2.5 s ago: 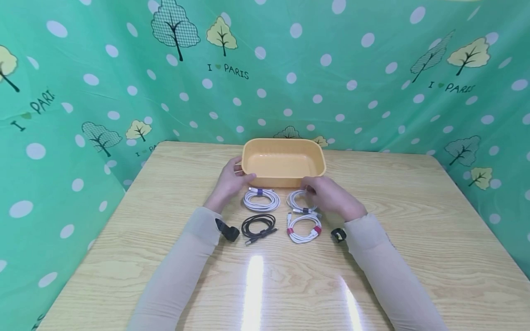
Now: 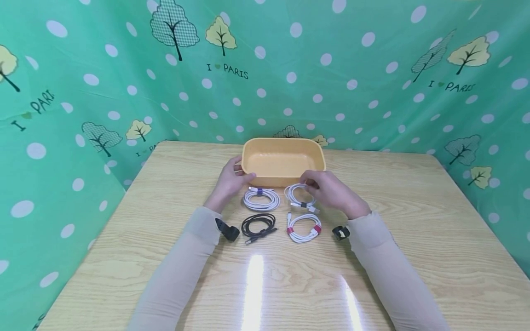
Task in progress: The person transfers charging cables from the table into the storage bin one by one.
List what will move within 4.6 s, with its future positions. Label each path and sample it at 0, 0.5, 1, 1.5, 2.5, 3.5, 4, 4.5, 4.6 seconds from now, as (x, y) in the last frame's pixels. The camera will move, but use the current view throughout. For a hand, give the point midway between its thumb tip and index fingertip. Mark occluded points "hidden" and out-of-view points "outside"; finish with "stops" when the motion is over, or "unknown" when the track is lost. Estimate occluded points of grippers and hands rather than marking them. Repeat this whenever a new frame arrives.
coiled white cable with dark strap: (300, 196) (297, 196) (292, 197) (287, 189) (280, 171) (270, 162) (266, 167) stops
right hand: (300, 187) (298, 189) (291, 189) (288, 182) (276, 159) (266, 151) (262, 157) (260, 161) (260, 162)

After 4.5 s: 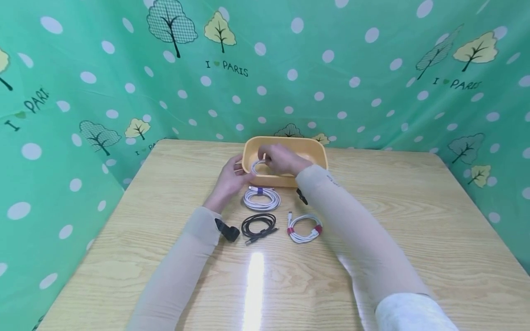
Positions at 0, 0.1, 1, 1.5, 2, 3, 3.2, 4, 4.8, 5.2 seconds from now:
right hand: (260, 161) (260, 161) (260, 166) (259, 169) (260, 168) (260, 166) (261, 166) (265, 169) (273, 179) (279, 185)

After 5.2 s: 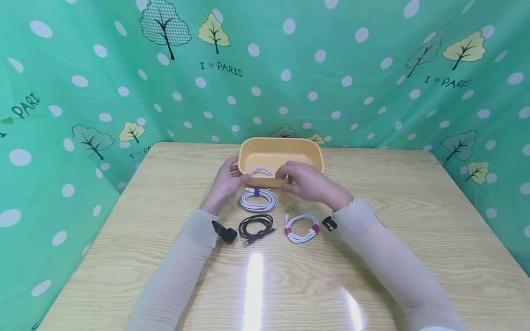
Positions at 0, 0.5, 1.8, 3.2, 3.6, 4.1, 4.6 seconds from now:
right hand: (276, 185) (282, 189) (293, 212) (296, 221) stops

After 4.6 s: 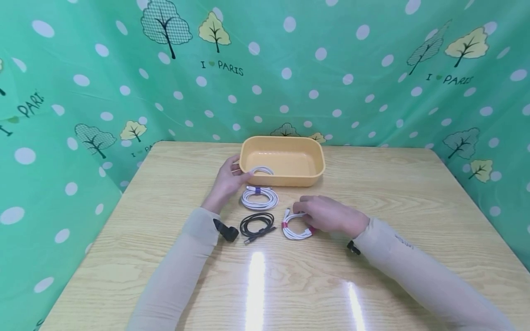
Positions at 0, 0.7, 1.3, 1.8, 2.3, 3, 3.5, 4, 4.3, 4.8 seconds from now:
coiled white cable with red straps: (298, 225) (298, 226) (294, 225) (294, 227) (295, 226) (295, 224) (295, 224) (296, 219) (296, 218) (297, 214)
right hand: (298, 219) (296, 218) (293, 219) (292, 219) (293, 219) (293, 217) (293, 217) (294, 212) (295, 210) (297, 207)

